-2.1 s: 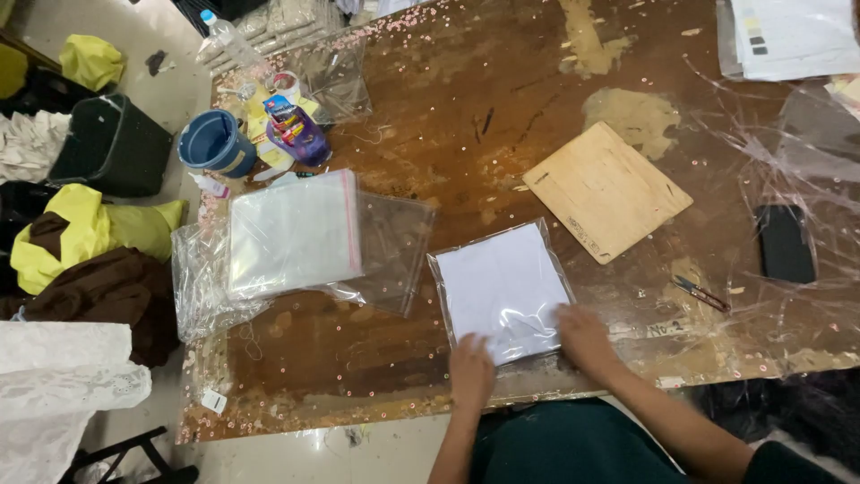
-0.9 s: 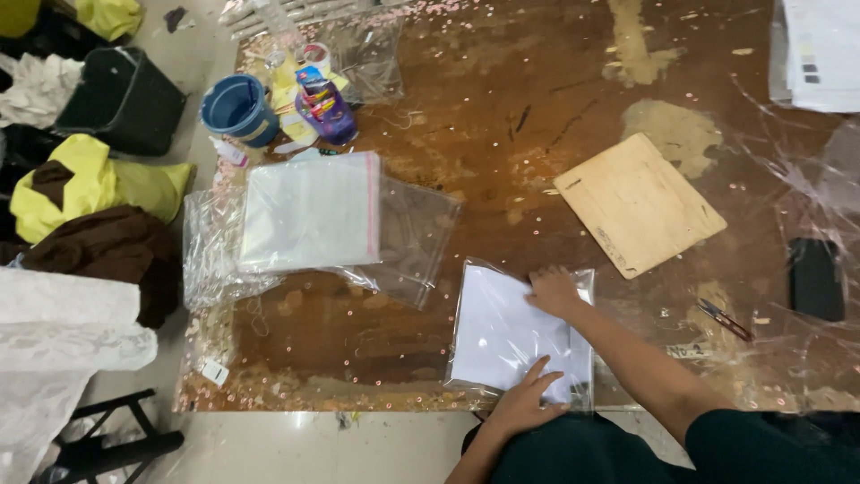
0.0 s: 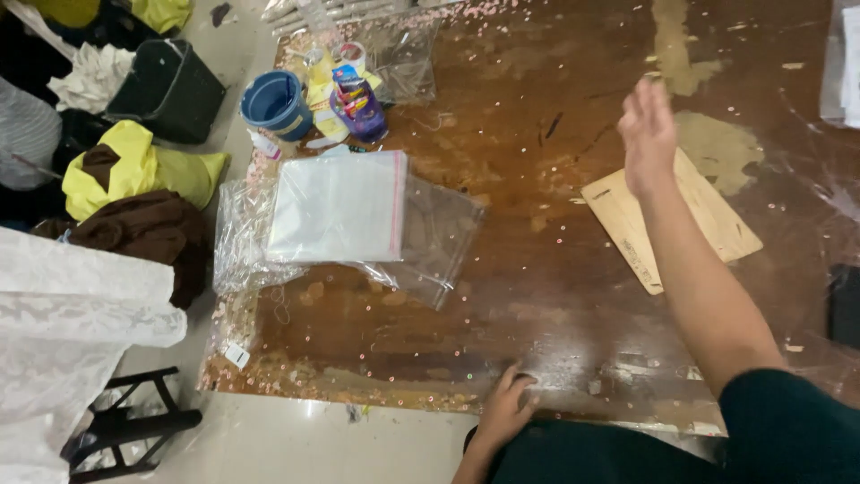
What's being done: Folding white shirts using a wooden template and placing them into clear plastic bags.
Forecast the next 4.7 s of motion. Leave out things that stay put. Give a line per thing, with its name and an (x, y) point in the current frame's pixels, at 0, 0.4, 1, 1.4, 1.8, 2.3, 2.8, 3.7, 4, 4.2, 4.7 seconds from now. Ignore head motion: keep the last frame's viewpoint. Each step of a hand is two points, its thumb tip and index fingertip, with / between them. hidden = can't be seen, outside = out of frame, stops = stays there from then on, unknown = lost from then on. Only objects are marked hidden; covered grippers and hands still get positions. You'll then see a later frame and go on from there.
left hand: (537, 397)/(536, 384) (555, 383)/(548, 364) (604, 406)/(591, 360) (603, 409)/(600, 365) (592, 469)/(618, 433) outside outside outside outside unknown
right hand: (627, 119)/(660, 85) (573, 337)/(566, 328) (592, 392)/(581, 359) (594, 399)/(593, 361) (589, 450)/(607, 430) outside outside outside outside outside outside

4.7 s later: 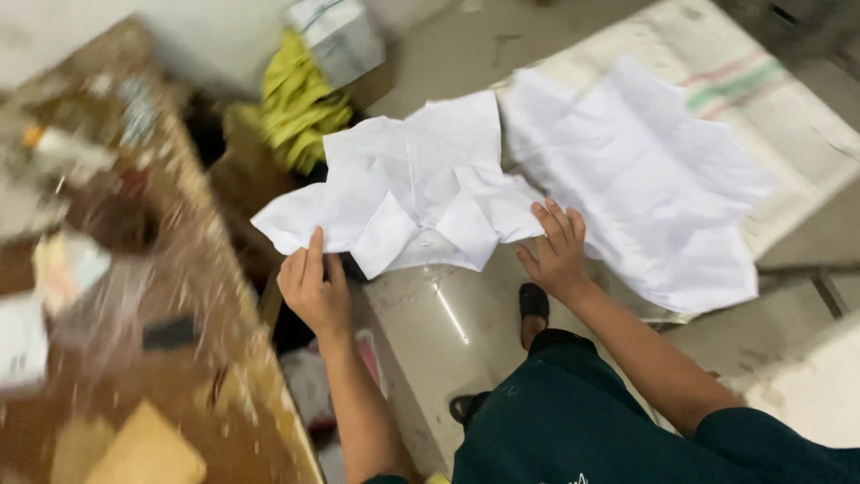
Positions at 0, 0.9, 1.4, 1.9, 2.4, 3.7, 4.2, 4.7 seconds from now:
white collared short-sleeve shirt: (414, 188) outside (244, 473) outside outside outside stops
wooden folding board: (145, 454) (145, 454) (145, 454) (145, 454) (145, 454) (141, 474) (173, 430) outside
left hand: (321, 246)/(318, 231) outside outside outside outside outside outside outside
right hand: (513, 245)/(532, 233) (349, 404)/(342, 399) outside outside outside outside/(116, 473) (150, 423)/(142, 397) outside

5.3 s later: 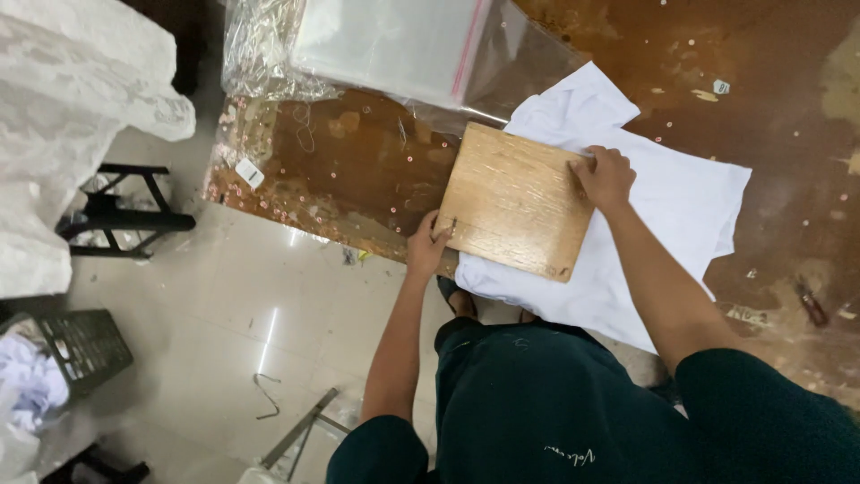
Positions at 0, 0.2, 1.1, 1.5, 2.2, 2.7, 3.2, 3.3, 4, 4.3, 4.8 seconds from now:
white collared short-sleeve shirt: (605, 222) (605, 222) (608, 226) (611, 233) (626, 216) (620, 211) stops
left hand: (451, 228)/(439, 211) (450, 219)/(440, 204) (485, 296)/(470, 273) (483, 287)/(477, 297) (528, 262)/(537, 257) (563, 270)/(577, 250) stops
right hand: (578, 169)/(589, 157) (561, 222)/(570, 205) (668, 341)/(640, 335) (663, 331)/(655, 333) (604, 298)/(609, 286) (587, 213)/(597, 223) (600, 208)/(591, 212) (596, 211)/(590, 213) (580, 234)/(576, 240) (589, 233)/(587, 233) (655, 227)/(658, 232)

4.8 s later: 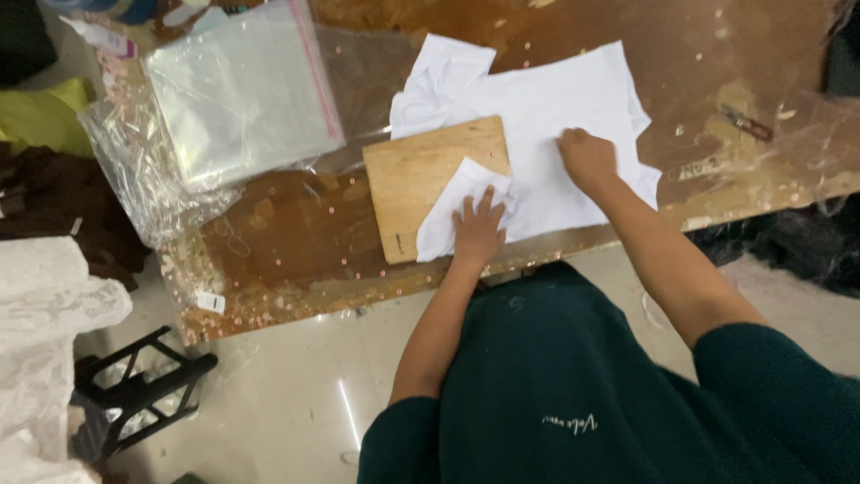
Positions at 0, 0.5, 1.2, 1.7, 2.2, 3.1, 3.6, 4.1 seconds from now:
red-handled thread snips: (746, 122) (746, 122) (746, 122) (751, 122) (615, 164) (514, 186) (637, 145) (744, 111)
left hand: (504, 230)/(503, 206) (507, 232)/(503, 205) (504, 217)/(498, 199) (491, 200)/(502, 198) (499, 184)/(498, 186) (497, 186)/(497, 188) (407, 189)/(407, 184) (394, 128)/(387, 122)
right hand: (564, 148)/(570, 149) (542, 184)/(548, 171) (540, 188)/(546, 179) (749, 134)/(757, 108) (614, 163)/(616, 156) (510, 193)/(517, 187) (631, 134)/(627, 138) (698, 78)/(733, 51)

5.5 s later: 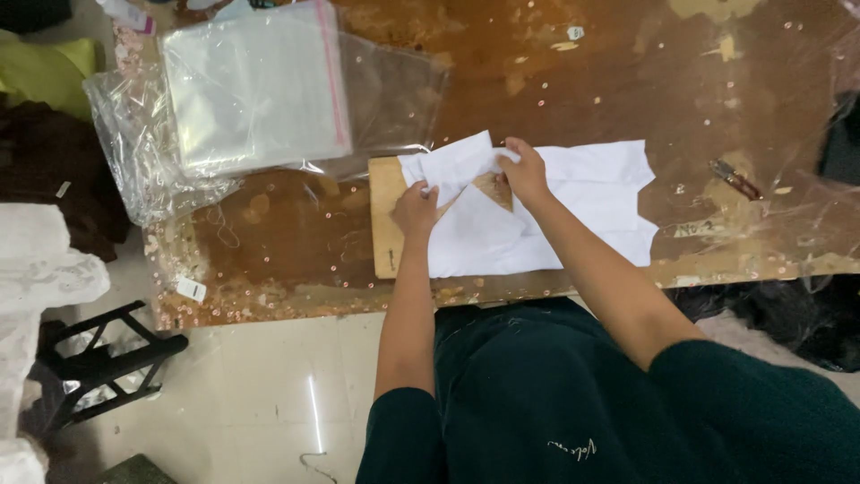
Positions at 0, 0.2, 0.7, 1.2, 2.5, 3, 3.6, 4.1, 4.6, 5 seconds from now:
left hand: (437, 190)/(428, 186) (435, 189)/(430, 172) (460, 206)/(452, 179) (462, 207)/(454, 178) (466, 208)/(454, 177) (469, 189)/(463, 156) (468, 181)/(459, 156) (431, 179)/(426, 172) (452, 188)/(450, 168) (494, 199)/(490, 175)
right hand: (504, 163)/(507, 142) (479, 150)/(484, 136) (474, 142)/(477, 142) (464, 139)/(470, 139) (487, 137)/(489, 145) (469, 135)/(470, 145) (565, 119)/(570, 95) (495, 163)/(492, 160) (536, 175)/(534, 155) (623, 165)/(632, 140)

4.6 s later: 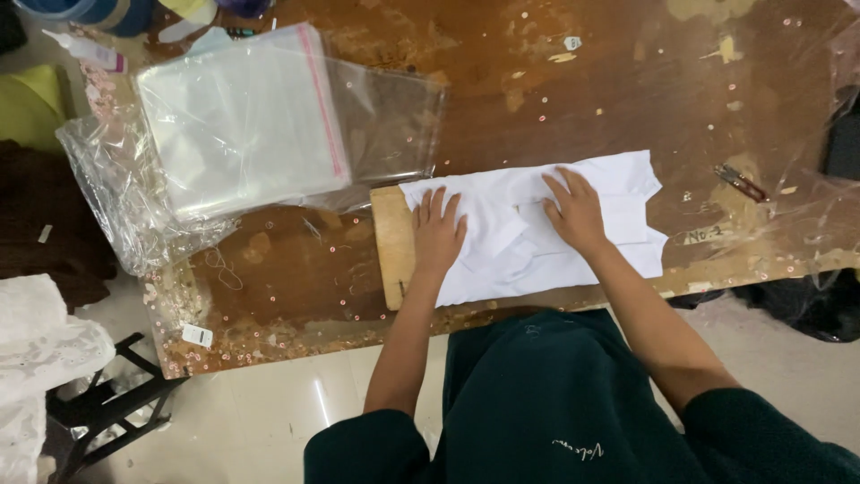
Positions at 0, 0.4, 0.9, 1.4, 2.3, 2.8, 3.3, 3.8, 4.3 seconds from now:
red-handled thread snips: (740, 183) (740, 183) (740, 183) (740, 183) (726, 176) (534, 212) (521, 216) (628, 162) (712, 144)
left hand: (464, 219)/(460, 199) (507, 224)/(500, 201) (668, 288)/(662, 249) (664, 278)/(660, 249) (501, 229)/(504, 232) (499, 227)/(499, 227) (500, 226)/(499, 228) (421, 292)/(417, 289) (536, 264)/(530, 258)
right hand: (549, 199)/(545, 178) (636, 181)/(642, 153) (641, 183)/(647, 153) (638, 172)/(650, 154) (726, 178)/(726, 174) (533, 221)/(530, 211) (524, 225)/(525, 217) (618, 171)/(626, 162) (714, 152)/(730, 146)

